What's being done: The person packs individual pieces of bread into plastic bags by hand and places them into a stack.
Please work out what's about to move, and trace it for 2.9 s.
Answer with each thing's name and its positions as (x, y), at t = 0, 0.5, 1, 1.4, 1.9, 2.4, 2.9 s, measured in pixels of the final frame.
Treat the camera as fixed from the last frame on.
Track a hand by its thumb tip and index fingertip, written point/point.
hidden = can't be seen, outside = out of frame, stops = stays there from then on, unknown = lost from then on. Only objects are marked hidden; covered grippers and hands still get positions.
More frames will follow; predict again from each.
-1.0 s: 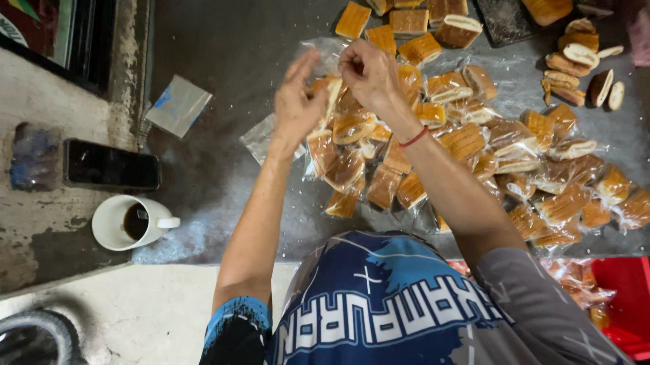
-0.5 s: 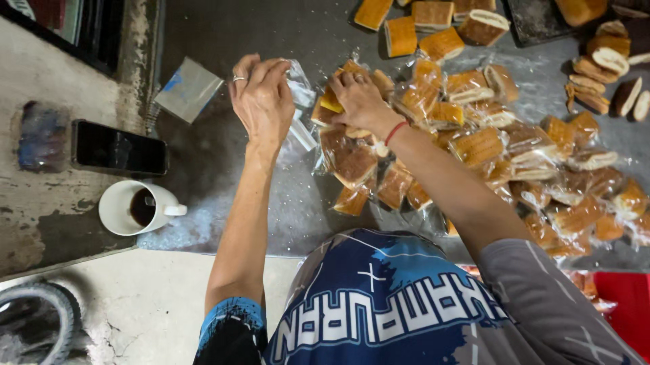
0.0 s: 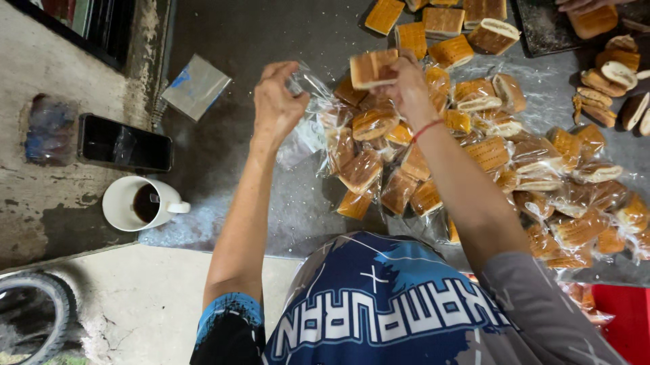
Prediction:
clear plastic bag: (311, 96) (335, 94) (349, 82) (344, 19) (348, 105) (370, 138) (360, 132)
golden bread piece with yellow filling: (373, 69) (353, 71) (349, 95) (351, 15) (362, 90) (370, 144) (360, 137)
left hand: (300, 96)/(295, 67) (336, 96)/(328, 58) (338, 76)/(335, 42) (337, 63)/(341, 61) (344, 99)/(354, 97) (364, 114)/(367, 107) (350, 109)/(349, 115)
right hand: (393, 62)/(393, 48) (357, 81)/(380, 47) (373, 84)/(380, 83) (400, 62)/(399, 70) (358, 115)/(357, 109) (376, 112)/(369, 109) (382, 122)/(380, 124)

